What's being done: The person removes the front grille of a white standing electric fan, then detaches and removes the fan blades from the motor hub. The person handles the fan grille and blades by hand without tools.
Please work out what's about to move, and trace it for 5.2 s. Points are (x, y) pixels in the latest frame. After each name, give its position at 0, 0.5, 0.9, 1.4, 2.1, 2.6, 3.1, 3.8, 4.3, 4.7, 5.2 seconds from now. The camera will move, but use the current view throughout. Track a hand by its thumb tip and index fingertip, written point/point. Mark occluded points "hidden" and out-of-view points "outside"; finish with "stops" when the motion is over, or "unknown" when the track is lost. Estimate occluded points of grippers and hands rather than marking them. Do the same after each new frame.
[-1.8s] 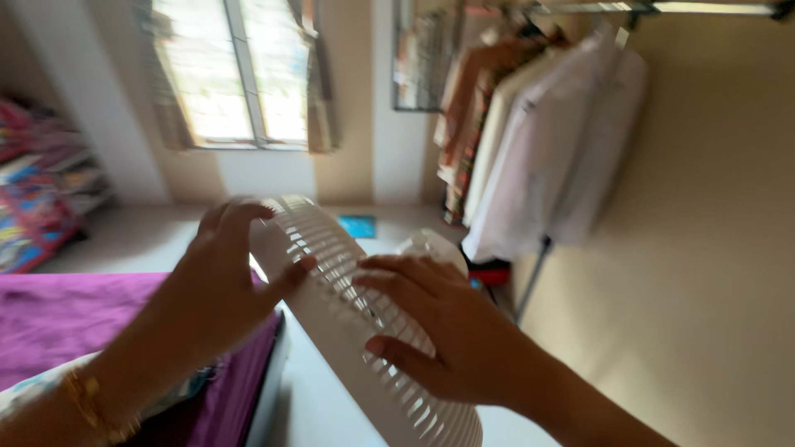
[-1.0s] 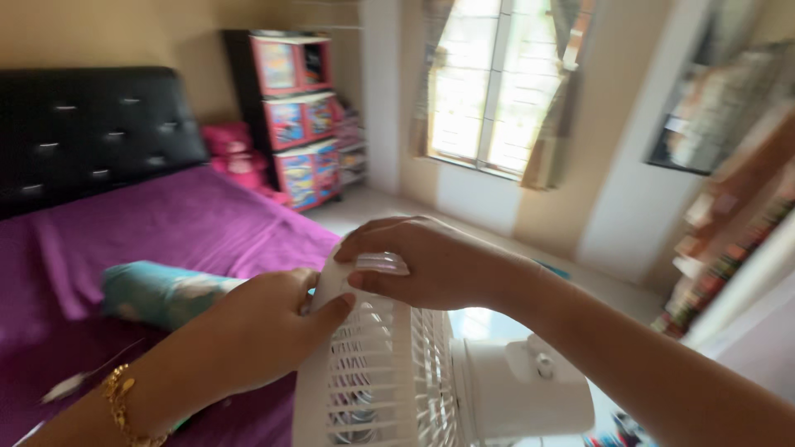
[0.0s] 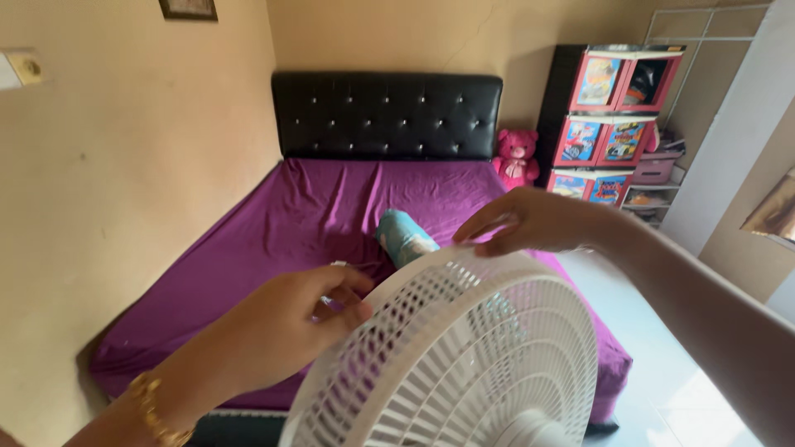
white standing fan: (466, 379) (456, 365) (446, 358) (445, 360) (464, 357) (451, 352) (441, 351) (439, 359) (445, 359) (446, 353) (448, 360)
white round front fan grille: (397, 341) (430, 333) (425, 333) (427, 335) (451, 336) (439, 330) (437, 328) (433, 330) (440, 335) stops
left hand: (371, 312)/(372, 298) (421, 257)/(403, 250) (404, 252)/(384, 263) (403, 257)/(389, 260) (418, 259)/(401, 257) (442, 252)/(422, 250) (454, 251)/(431, 246) (455, 243)/(436, 253) (428, 259)/(407, 262) (422, 264)/(406, 262) (390, 264)/(392, 265)
right hand: (481, 255)/(459, 239) (446, 248)/(424, 239) (428, 243)/(404, 239) (446, 246)/(420, 245) (464, 257)/(438, 251) (458, 236)/(436, 244) (512, 271)/(482, 270) (505, 267)/(485, 267) stops

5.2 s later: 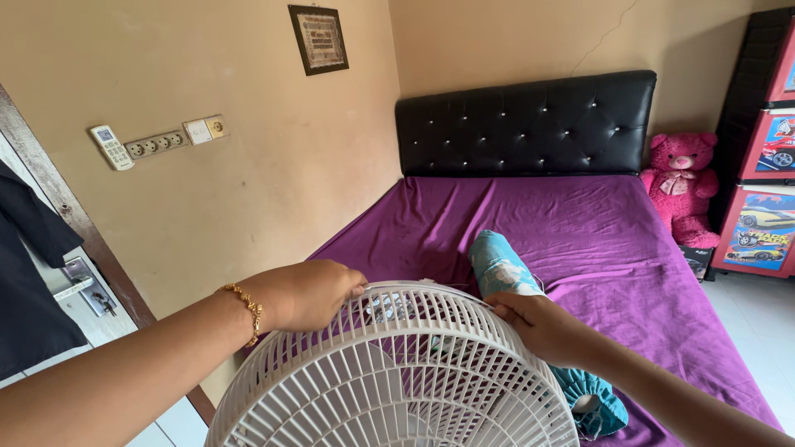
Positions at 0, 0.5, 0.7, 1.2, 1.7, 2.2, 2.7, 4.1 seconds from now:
white standing fan: (397, 397) (391, 400) (391, 401) (384, 416) (383, 419) (374, 415) (409, 432) outside
white round front fan grille: (397, 372) (391, 375) (392, 376) (392, 385) (392, 381) (391, 375) (427, 401) (436, 412)
left hand: (335, 298)/(351, 298) (336, 295)/(360, 297) (347, 297)/(362, 297) (357, 288)/(358, 294) (357, 278)/(356, 300) (352, 266)/(344, 282) (514, 321)/(483, 300) (517, 342)/(497, 347)
right hand: (491, 311)/(482, 306) (497, 318)/(483, 319) (495, 316)/(474, 317) (498, 312)/(479, 308) (533, 332)/(502, 337) (552, 378)/(516, 376) (539, 369)/(508, 378) (544, 379)/(503, 385)

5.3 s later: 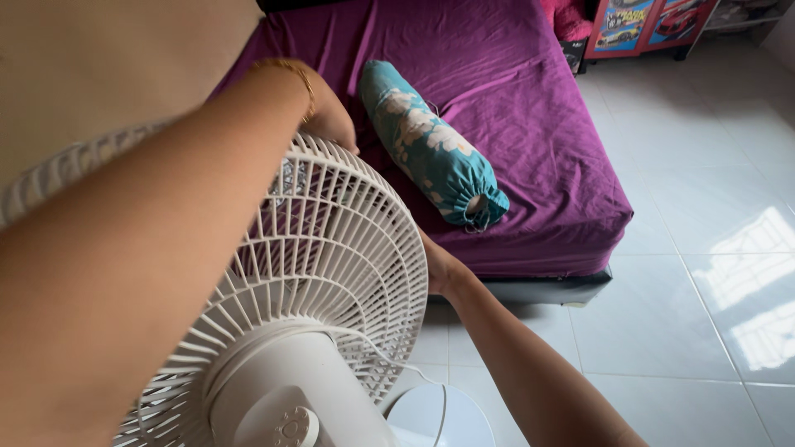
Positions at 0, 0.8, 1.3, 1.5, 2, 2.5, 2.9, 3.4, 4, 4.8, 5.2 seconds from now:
white standing fan: (273, 323) (259, 331) (295, 337) (295, 343) (239, 396) (248, 379) (241, 371) stops
white round front fan grille: (286, 267) (242, 268) (236, 293) (237, 306) (194, 345) (158, 380) (172, 391) (172, 401) (91, 386) outside outside
left hand: (352, 154)/(333, 162) (234, 87)/(238, 104) outside/(38, 298) outside/(54, 291) outside/(51, 295) outside/(58, 404) (49, 424)/(115, 403) (65, 421)/(123, 397) outside/(55, 409) outside outside
right hand: (406, 217)/(373, 239) (404, 176)/(373, 192) (415, 172)/(402, 201) (379, 143)/(360, 174) outside/(17, 241) outside/(65, 251) outside/(52, 294) (13, 347)/(68, 305) outside outside outside

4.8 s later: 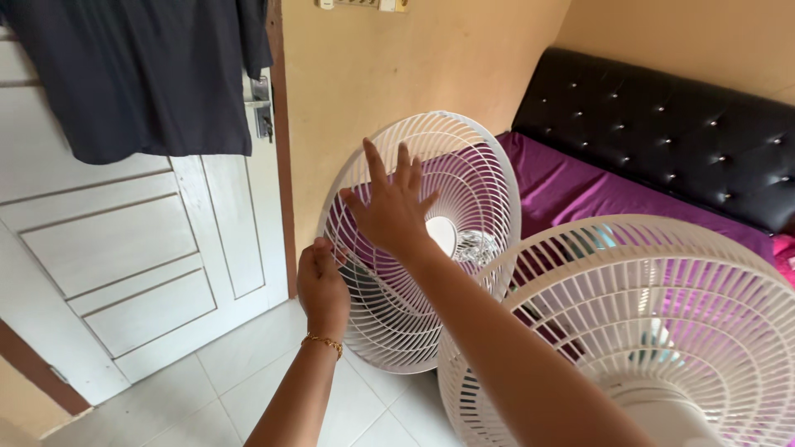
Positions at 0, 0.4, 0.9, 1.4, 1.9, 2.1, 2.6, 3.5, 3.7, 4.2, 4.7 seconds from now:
white round front fan grille: (422, 242) (363, 224) (352, 217) (390, 210) (399, 214) (402, 213) (400, 207) (398, 213) (420, 216) hidden hidden
left hand: (321, 242)/(336, 254) (263, 222)/(283, 227) (272, 194)/(293, 212) (329, 182)/(343, 204) (348, 191)/(358, 211) (357, 190)/(364, 209) (356, 197)/(364, 211) (399, 211)/(386, 220) (432, 227)/(423, 229) (522, 285)/(522, 293) (572, 356)/(591, 372)
right hand: (340, 193)/(370, 143) (304, 186)/(325, 152) (358, 187)/(378, 170) (405, 206)/(422, 197) (414, 226)/(428, 221) (407, 223)/(419, 217) (380, 243)/(380, 228) (390, 249)/(406, 237) (428, 245)/(450, 243) (502, 320)/(534, 332) (542, 358)/(572, 379)

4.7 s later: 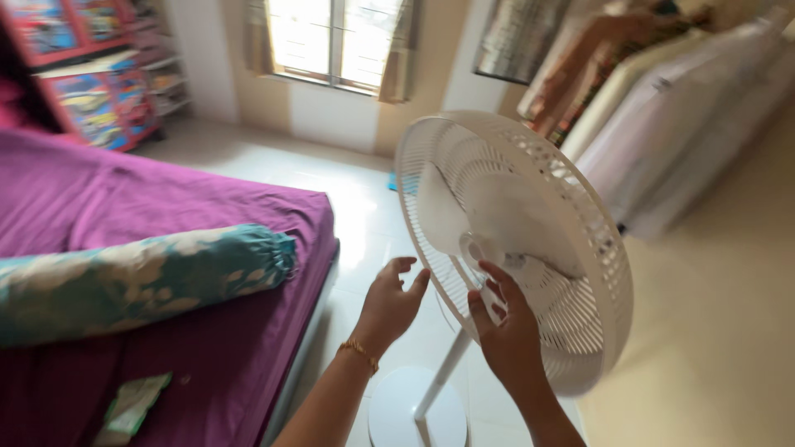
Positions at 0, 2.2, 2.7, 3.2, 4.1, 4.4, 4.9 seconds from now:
white standing fan: (522, 255) (501, 225) (491, 225) (502, 231) (505, 241) stops
white three-blade fan propeller: (491, 242) (491, 242) (491, 242) (491, 242) (491, 242) (515, 204) (520, 205)
white blade hub cap: (475, 250) (475, 250) (475, 250) (475, 250) (475, 250) (499, 237) (499, 238)
left hand: (427, 273)/(412, 263) (412, 143)/(406, 135) (401, 162)/(408, 144) (422, 131)/(420, 137) (449, 187)/(430, 168) (494, 242)/(489, 232) (502, 241)/(484, 241)
right hand: (471, 294)/(481, 264) (701, 269)/(641, 273) (667, 254)/(666, 240) (681, 253)/(662, 246) (679, 251)/(697, 251) (573, 262)/(577, 253) (507, 242)/(515, 257)

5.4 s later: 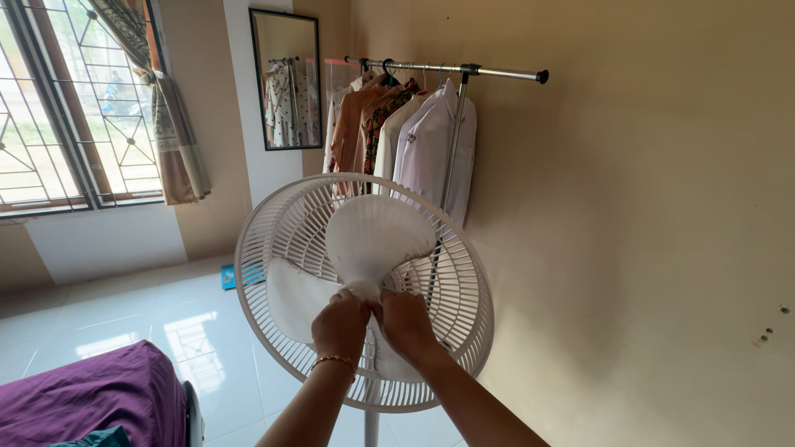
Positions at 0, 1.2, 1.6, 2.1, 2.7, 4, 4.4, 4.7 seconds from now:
white three-blade fan propeller: (365, 286) (348, 279) (346, 278) (342, 267) (342, 251) stops
white blade hub cap: (364, 294) (352, 293) (351, 292) (345, 289) (355, 275) (356, 266) (354, 264) (363, 268)
left hand: (365, 302)/(344, 303) (349, 291)/(330, 288) (342, 284)/(339, 273) (345, 280)/(338, 281) (348, 267)/(345, 264) stops
right hand: (367, 301)/(381, 307) (367, 307)/(373, 309) (356, 306)/(367, 301) (340, 290)/(360, 306) (350, 285)/(372, 286) (352, 263)/(341, 287) (345, 262)/(343, 288) (365, 270)/(351, 282)

